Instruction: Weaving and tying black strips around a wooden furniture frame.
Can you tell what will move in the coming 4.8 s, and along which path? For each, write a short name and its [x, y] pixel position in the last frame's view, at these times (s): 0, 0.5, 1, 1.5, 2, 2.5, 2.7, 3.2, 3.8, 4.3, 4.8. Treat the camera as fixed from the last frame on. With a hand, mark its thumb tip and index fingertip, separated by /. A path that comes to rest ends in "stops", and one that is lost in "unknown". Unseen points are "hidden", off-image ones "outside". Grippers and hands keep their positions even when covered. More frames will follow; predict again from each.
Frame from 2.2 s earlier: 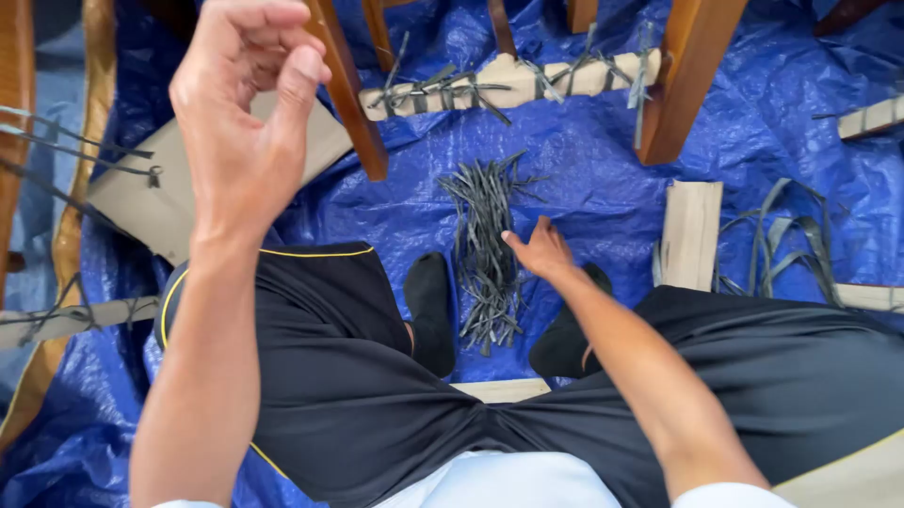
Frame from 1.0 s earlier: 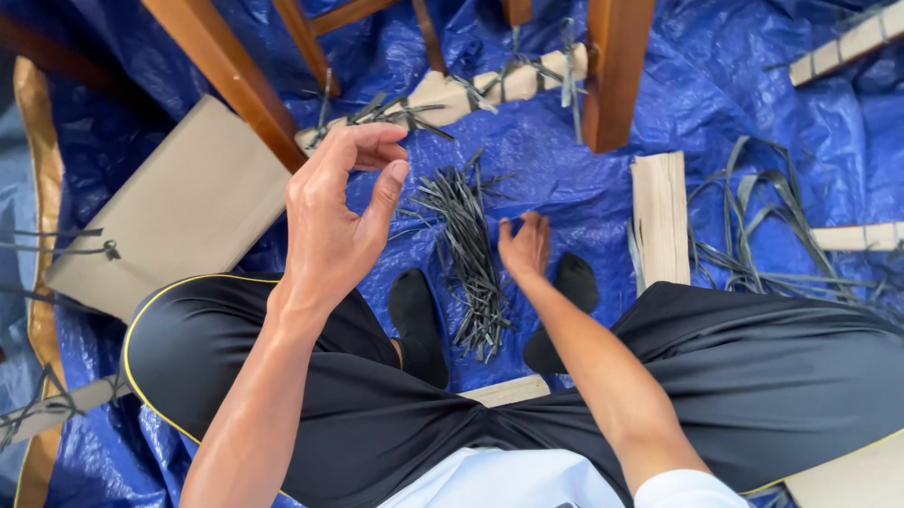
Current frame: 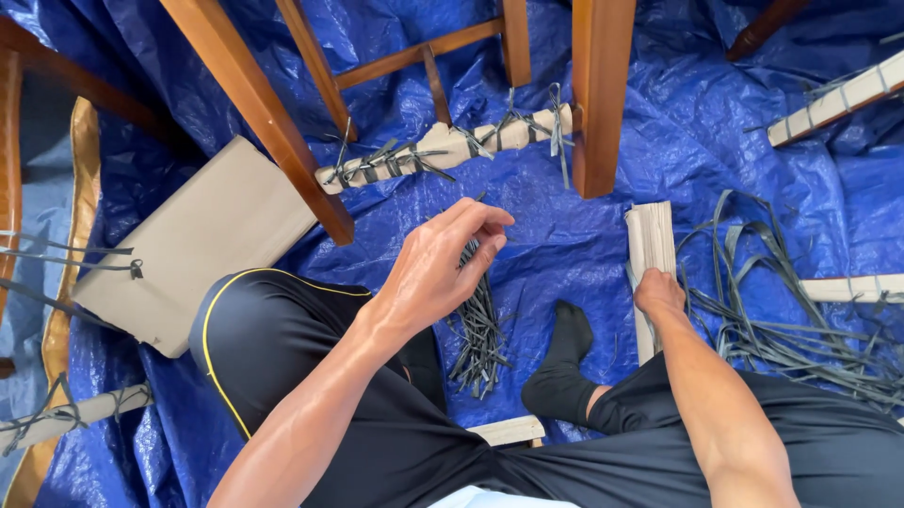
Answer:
folded cardboard strip: [654, 275] [649, 277] [662, 262] [621, 200] [588, 190] [618, 167] [598, 171] [567, 67] [650, 132] [668, 95] [646, 36]
low cardboard-topped stool: [508, 430] [508, 430] [508, 430] [508, 430] [508, 430] [508, 430] [508, 430] [508, 430] [508, 430] [508, 440] [507, 411]
left hand: [500, 240]/[504, 222] [499, 242]/[502, 228] [498, 255]/[501, 240] [504, 277]/[506, 258] [528, 281]/[524, 209] [591, 208]/[558, 131] [595, 183]/[563, 131] [582, 68]/[558, 58] [537, 333]/[540, 315] [487, 461]/[482, 445] [477, 426]/[491, 425]
right hand: [646, 286]/[649, 280] [623, 286]/[646, 283] [655, 248]/[660, 231] [637, 215]/[621, 195] [609, 210]/[590, 197] [638, 185]/[611, 160] [620, 195]/[593, 160] [564, 144]/[624, 55] [625, 102]/[658, 77] [650, 85]/[684, 61] [618, 57]/[641, 44]

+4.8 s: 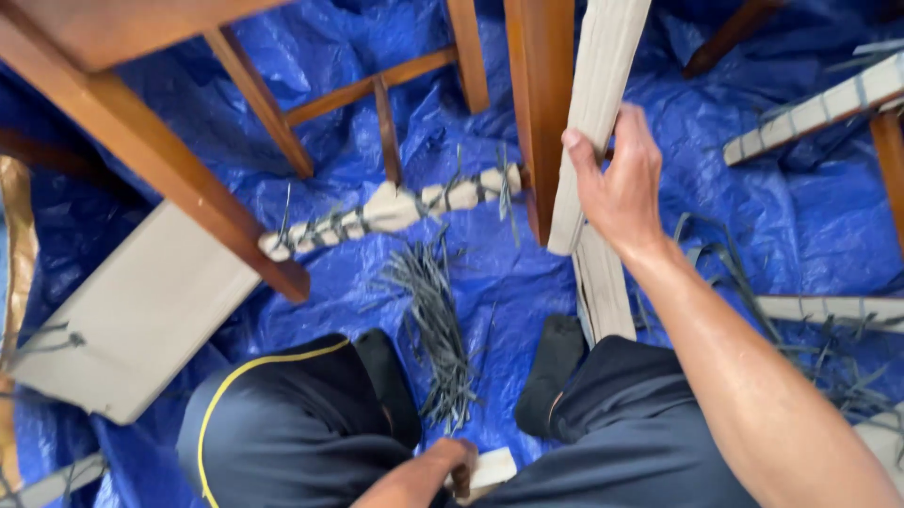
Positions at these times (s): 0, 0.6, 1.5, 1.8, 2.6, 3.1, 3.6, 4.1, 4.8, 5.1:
folded cardboard strip: [596, 106] [560, 87] [569, 158] [570, 152] [567, 159] [568, 160] [568, 160] [567, 161] stops
low cardboard-topped stool: [484, 470] [502, 496] stops
left hand: [456, 482]/[471, 478] [511, 456]/[507, 442] [508, 169]/[562, 111] [503, 169]/[561, 119] [501, 174]/[560, 126] [502, 174]/[561, 126] [500, 179]/[561, 127] [499, 177]/[559, 127] [511, 186]/[566, 135] [506, 176]/[564, 126]
right hand: [570, 126]/[592, 111] [539, 122]/[588, 66] [562, 139]/[591, 77] [560, 143]/[590, 85] [561, 145]/[586, 90] [561, 148]/[586, 92] [559, 146]/[586, 91] [560, 147]/[587, 92] [566, 149]/[588, 89] [568, 145]/[586, 86]

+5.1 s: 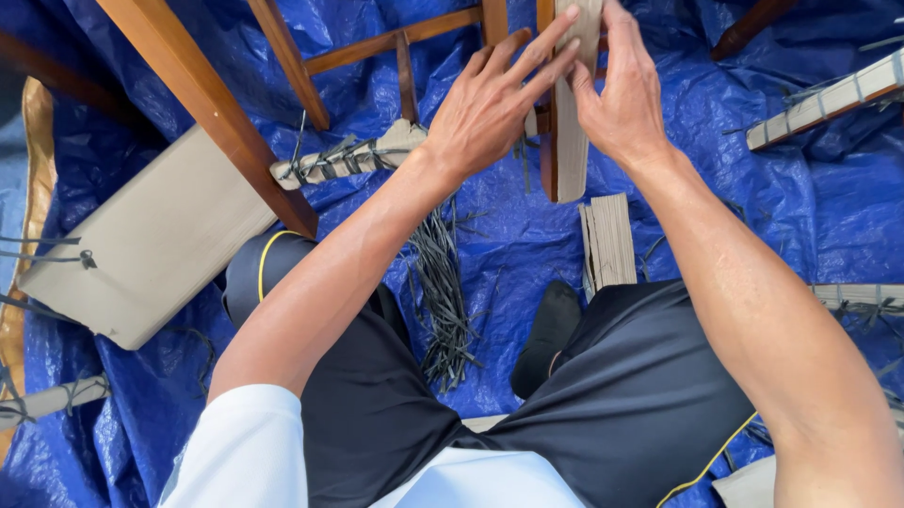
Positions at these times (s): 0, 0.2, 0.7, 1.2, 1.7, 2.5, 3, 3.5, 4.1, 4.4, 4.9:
folded cardboard strip: [572, 85] [569, 80] [575, 82] [578, 80] [581, 79] [586, 71] [581, 74] stops
black tying strip: hidden hidden hidden [478, 268] [563, 221] [646, 72] [607, 91] [603, 95] stops
left hand: [510, 95]/[571, 34] [517, 85]/[576, 21] [521, 74]/[578, 10] [517, 74]/[584, 14] [509, 86]/[578, 20] [515, 101]/[579, 29] [515, 106]/[579, 38] [513, 62]/[542, 20] [532, 81]/[535, 75] [546, 98]/[535, 94] [535, 115]/[531, 110]
right hand: [574, 62]/outside [549, 82]/[561, 60] [467, 261]/[470, 260] [472, 267]/[480, 273] [558, 231]/[571, 236] [650, 59]/[648, 56] [587, 97]/[590, 84] [547, 122]/[568, 92] [548, 123]/[566, 91] [546, 122]/[569, 94] [542, 122]/[578, 83]

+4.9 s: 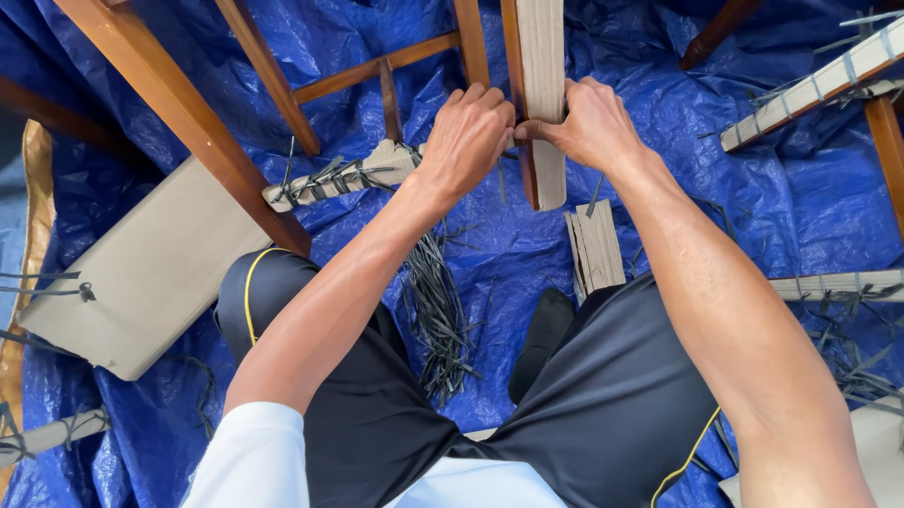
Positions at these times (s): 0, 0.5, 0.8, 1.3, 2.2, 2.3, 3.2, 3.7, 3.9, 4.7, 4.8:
black tying strip: [566, 113] [563, 115] [563, 113] [559, 117] [517, 122] [516, 122] [519, 110] [513, 110] [512, 126] [514, 114] [517, 106]
left hand: [508, 131]/[503, 125] [528, 142]/[523, 139] [526, 141]/[519, 135] [525, 137]/[517, 134] [518, 152]/[501, 143] [521, 155]/[500, 146] [502, 109]/[512, 98] [501, 120]/[512, 95] [508, 130]/[509, 112] [496, 103]/[496, 115] [487, 100]/[487, 113]
right hand: [516, 136]/[549, 98] [530, 140]/[558, 94] [532, 148]/[555, 88] [561, 123]/[560, 113] [532, 122]/[534, 119] [530, 120]/[529, 115] [519, 118]/[523, 126] [517, 117]/[518, 112] [522, 129]/[515, 119] [530, 129]/[530, 122] [541, 127]/[545, 121]

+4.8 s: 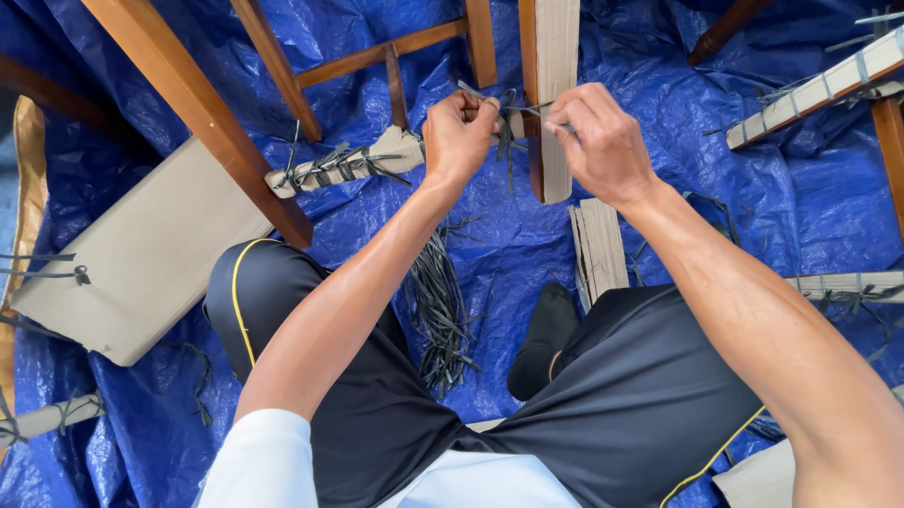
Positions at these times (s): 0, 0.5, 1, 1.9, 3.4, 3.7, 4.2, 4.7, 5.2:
black tying strip: [528, 109] [537, 110] [539, 106] [536, 108] [542, 108] [548, 106] [545, 109] [542, 111] [535, 114]
left hand: [498, 103]/[497, 115] [479, 76]/[482, 90] [540, 128]/[529, 117] [515, 114]/[505, 104] [529, 119]/[532, 108] [534, 126]/[536, 108] [535, 122]/[529, 111] [533, 118]/[529, 108] [526, 124]/[511, 135]
right hand: [553, 130]/[558, 125] [569, 127]/[570, 127] [545, 102]/[549, 101] [551, 113]/[558, 112] [547, 104]/[544, 103] [555, 96]/[554, 107] [550, 103]/[559, 100] [548, 113]/[547, 106] [545, 115]/[545, 114]

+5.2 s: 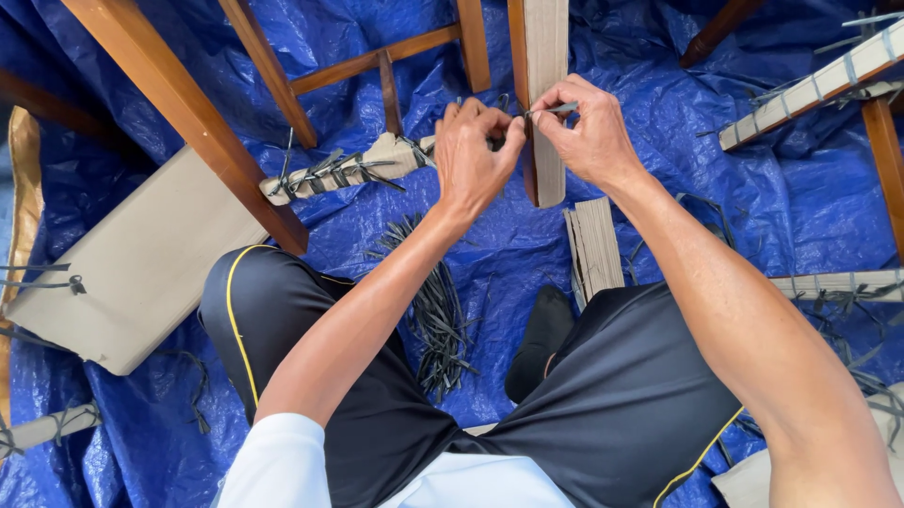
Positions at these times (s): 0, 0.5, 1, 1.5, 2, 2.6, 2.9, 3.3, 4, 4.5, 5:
left hand: [521, 123]/[505, 134] [528, 121]/[522, 116] [527, 119]/[518, 120] [527, 119]/[518, 120] [528, 120]/[520, 120] [528, 125]/[517, 126] [529, 126]/[518, 126] [525, 129]/[514, 127] [513, 134]/[503, 129] [513, 133]/[505, 118] [509, 133]/[506, 89]
right hand: [539, 114]/[540, 113] [540, 114]/[540, 113] [538, 118]/[539, 115] [537, 116]/[538, 116] [537, 117]/[540, 116] [525, 107]/[536, 107] [526, 117]/[534, 112] [525, 118]/[534, 113] [564, 71]/[578, 80] [555, 82]/[560, 54] [553, 85]/[559, 66]

